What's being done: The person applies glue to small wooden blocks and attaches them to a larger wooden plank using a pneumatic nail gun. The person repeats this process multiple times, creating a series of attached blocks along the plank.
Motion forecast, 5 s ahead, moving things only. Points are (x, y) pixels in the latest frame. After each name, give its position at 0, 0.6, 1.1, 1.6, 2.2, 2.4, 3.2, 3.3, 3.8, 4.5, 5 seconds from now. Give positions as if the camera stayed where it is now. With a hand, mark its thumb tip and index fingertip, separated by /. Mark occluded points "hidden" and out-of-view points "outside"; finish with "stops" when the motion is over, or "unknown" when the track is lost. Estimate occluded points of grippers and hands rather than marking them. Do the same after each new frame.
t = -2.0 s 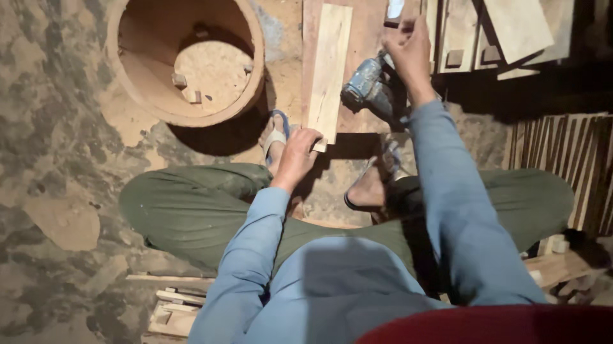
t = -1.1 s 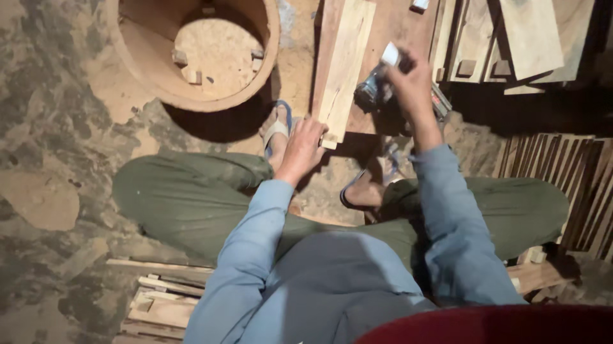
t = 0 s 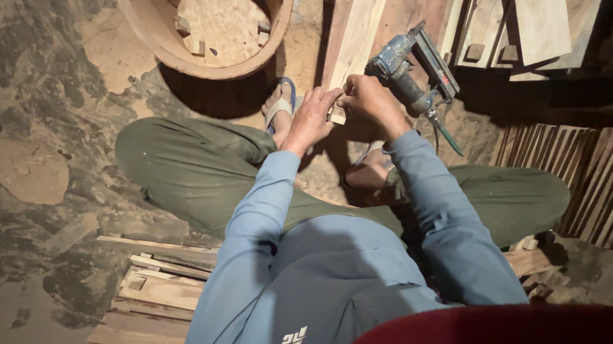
blue pneumatic nail gun: (410, 73) (409, 63) (422, 64) (378, 98) (369, 101) (386, 92) (422, 67) stops
light wooden plank: (357, 46) (360, 46) (360, 44) (360, 37) (360, 37) (360, 39) (362, 24) (363, 24) (345, 47) (365, 46) (365, 49)
thin wooden guide strip: (346, 50) (348, 48) (349, 47) (348, 41) (348, 41) (347, 42) (281, 78) (255, 67) (276, 62) (352, 44) (352, 47)
small wooden block: (339, 108) (342, 104) (343, 104) (346, 107) (341, 106) (342, 105) (347, 69) (348, 53) outside outside outside
small wooden block: outside outside outside outside outside outside outside outside outside outside (365, 102)
left hand: (328, 120)/(340, 89) (334, 120)/(340, 90) (335, 118)/(341, 90) (330, 119)/(341, 91) (331, 115)/(340, 90) (333, 117)/(340, 89) (294, 84)/(277, 73) (271, 67)/(249, 59) (292, 65)/(271, 50) (334, 131)/(331, 105) (332, 128)/(333, 105)
right hand: (340, 102)/(349, 93) (390, 79)/(411, 63) (409, 88)/(422, 54) (378, 122)/(378, 90) (372, 123)/(373, 94) (391, 114)/(395, 84) (341, 100)/(321, 93) (328, 102)/(317, 98) outside outside (366, 109)/(368, 88)

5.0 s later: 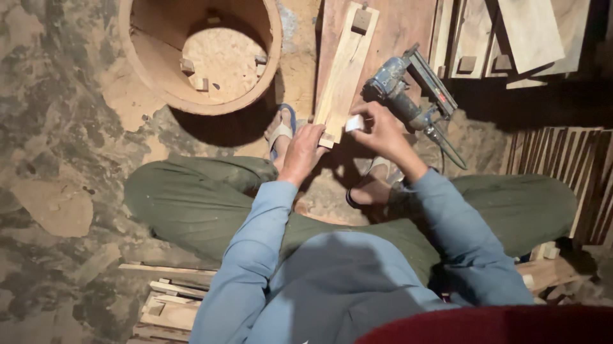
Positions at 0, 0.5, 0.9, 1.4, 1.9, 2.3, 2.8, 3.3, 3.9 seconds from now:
blue pneumatic nail gun: (406, 90) (406, 90) (406, 90) (406, 90) (404, 84) (372, 121) (358, 130) (362, 124) (381, 116)
small wooden block: (354, 123) (336, 130) (328, 126) (330, 128) (333, 127) stops
left hand: (325, 150)/(323, 129) (323, 147)/(320, 135) (323, 144)/(319, 131) (324, 144)/(331, 117) stops
right hand: (354, 130)/(355, 110) (337, 130)/(342, 120) (331, 130)/(329, 120) (334, 128)/(337, 110) (391, 98)/(408, 65) (376, 135)/(375, 107) (365, 150)/(361, 119) (365, 147)/(362, 119) (386, 137)/(379, 110)

